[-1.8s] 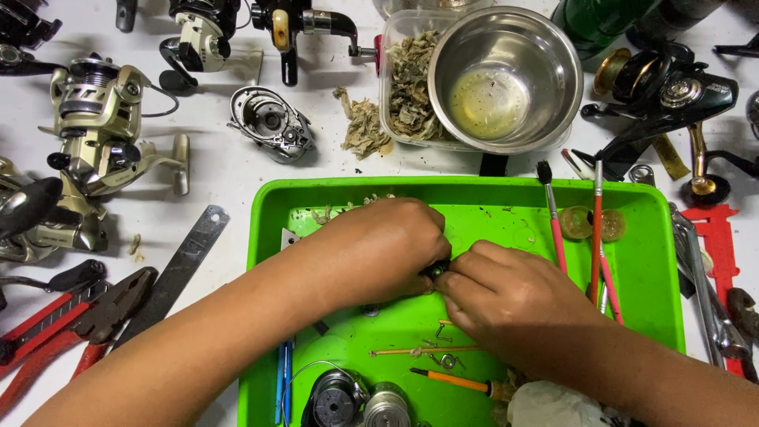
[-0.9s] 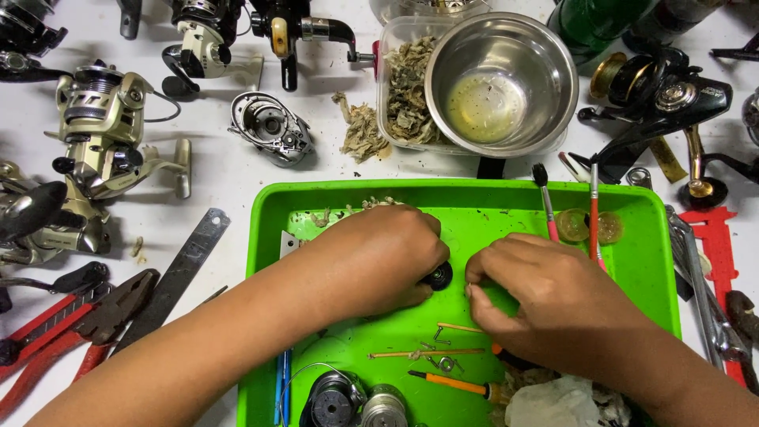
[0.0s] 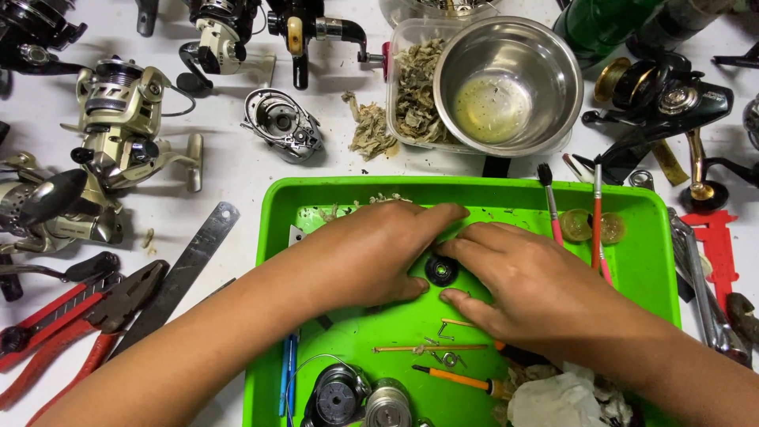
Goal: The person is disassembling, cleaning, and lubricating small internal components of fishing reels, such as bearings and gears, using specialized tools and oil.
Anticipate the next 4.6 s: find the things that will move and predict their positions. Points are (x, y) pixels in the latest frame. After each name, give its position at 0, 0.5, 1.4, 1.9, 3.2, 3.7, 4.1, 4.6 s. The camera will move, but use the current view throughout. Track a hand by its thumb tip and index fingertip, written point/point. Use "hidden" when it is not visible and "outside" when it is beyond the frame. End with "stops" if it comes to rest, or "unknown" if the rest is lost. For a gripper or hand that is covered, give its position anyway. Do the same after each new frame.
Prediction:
black plastic ring cap: (442, 270) (441, 269) (443, 269) (469, 244) (480, 227) stops
left hand: (417, 291)/(456, 221) (416, 281)/(459, 212) (417, 284)/(456, 219) (407, 280)/(451, 216) (412, 280)/(451, 218) (408, 280)/(441, 236) (408, 279)/(438, 239) (406, 280)/(430, 249)
right hand: (444, 297)/(438, 250) (443, 292)/(433, 250) (449, 294)/(441, 254) (470, 268)/(464, 228) (478, 246)/(479, 211) stops

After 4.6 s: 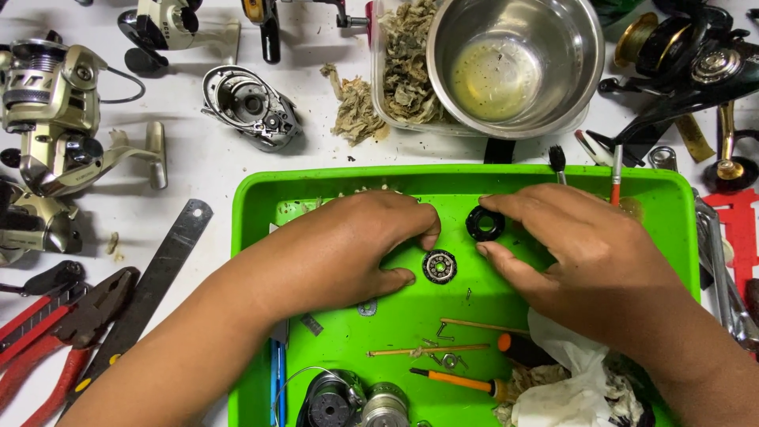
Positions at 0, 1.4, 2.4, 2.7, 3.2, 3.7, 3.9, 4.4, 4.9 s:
left hand: (399, 284)/(426, 251) (403, 285)/(420, 262) (403, 286)/(419, 263) (401, 285)/(419, 263) (401, 284)/(418, 264) (404, 284)/(416, 263) (403, 284)/(415, 263) (402, 282)/(408, 264) (398, 281)/(404, 256)

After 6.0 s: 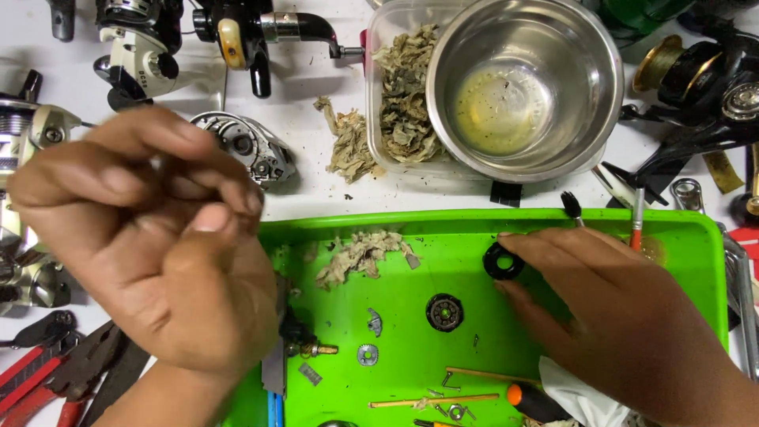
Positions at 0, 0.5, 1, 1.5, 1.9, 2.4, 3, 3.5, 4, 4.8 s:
left hand: (224, 196)/(116, 193) (170, 250)/(57, 176) (205, 262)/(78, 216) (218, 267)/(105, 220) (214, 260)/(107, 219) (212, 262)/(106, 224) (215, 254)/(106, 223) (203, 250)/(109, 226) (211, 255)/(110, 226) (273, 297)/(310, 322)

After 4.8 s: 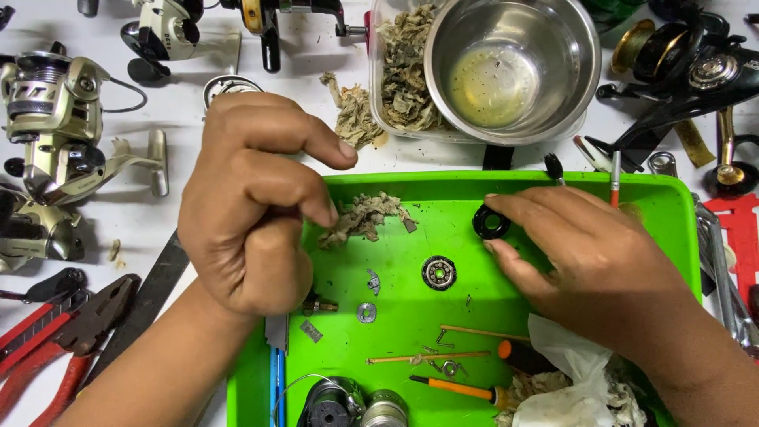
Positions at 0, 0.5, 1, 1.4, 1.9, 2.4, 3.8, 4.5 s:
black plastic ring cap: (491, 222) (467, 249) (446, 270) (439, 274) stops
left hand: (290, 192)/(320, 220) (302, 192)/(334, 212) (298, 195)/(331, 210) (296, 194)/(332, 211) stops
right hand: (492, 242)/(494, 201) (469, 274)/(463, 231) (448, 297)/(445, 255) (440, 298)/(439, 258) (442, 298)/(438, 258) (442, 299)/(434, 259) stops

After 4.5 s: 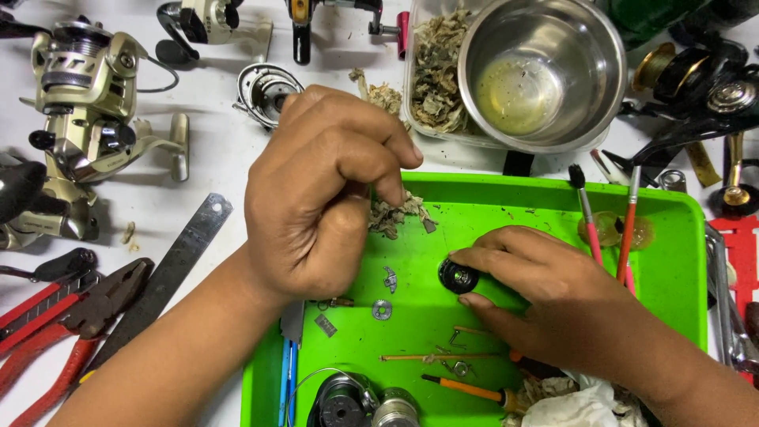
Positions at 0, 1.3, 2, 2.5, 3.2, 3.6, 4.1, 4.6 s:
black plastic ring cap: (460, 275) (475, 270) (469, 266) stops
left hand: (355, 184)/(390, 200) (448, 268)/(442, 284) (441, 259)/(440, 281) stops
right hand: (466, 298)/(452, 261) (452, 295)/(494, 260) (466, 286)/(482, 249) (467, 289)/(482, 247) (471, 285)/(482, 248) (469, 286)/(483, 247) (468, 285)/(483, 247) (467, 288)/(477, 238)

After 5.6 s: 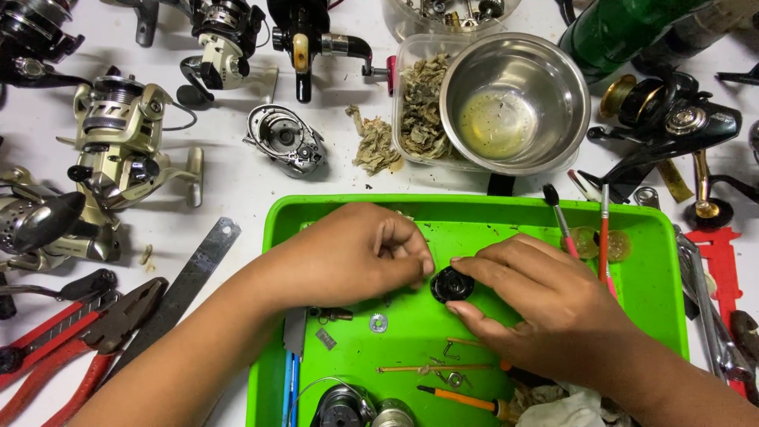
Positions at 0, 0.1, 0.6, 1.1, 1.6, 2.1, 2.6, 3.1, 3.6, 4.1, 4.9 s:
black plastic ring cap: (454, 283) (453, 285) (453, 284) (446, 287) (443, 288) (450, 284) (461, 270) (462, 272) (463, 271) (482, 249) (486, 251)
left hand: (427, 268)/(422, 282) (415, 251)/(425, 263) (424, 225)/(374, 250) (417, 204)/(402, 216) (406, 193)/(398, 213) (388, 178)/(368, 214) (325, 154)/(338, 174) (332, 159)/(348, 190) (310, 156)/(323, 164) (424, 231)/(413, 240) (440, 330)/(455, 304)
right hand: (450, 300)/(454, 267) (450, 303)/(453, 267) (456, 308)/(447, 267) (447, 308)/(442, 269) (443, 309)/(439, 271) (448, 306)/(447, 268) (458, 291)/(461, 255) (458, 293)/(459, 258) (462, 296)/(461, 257) (477, 275)/(480, 235) (483, 270)/(486, 235)

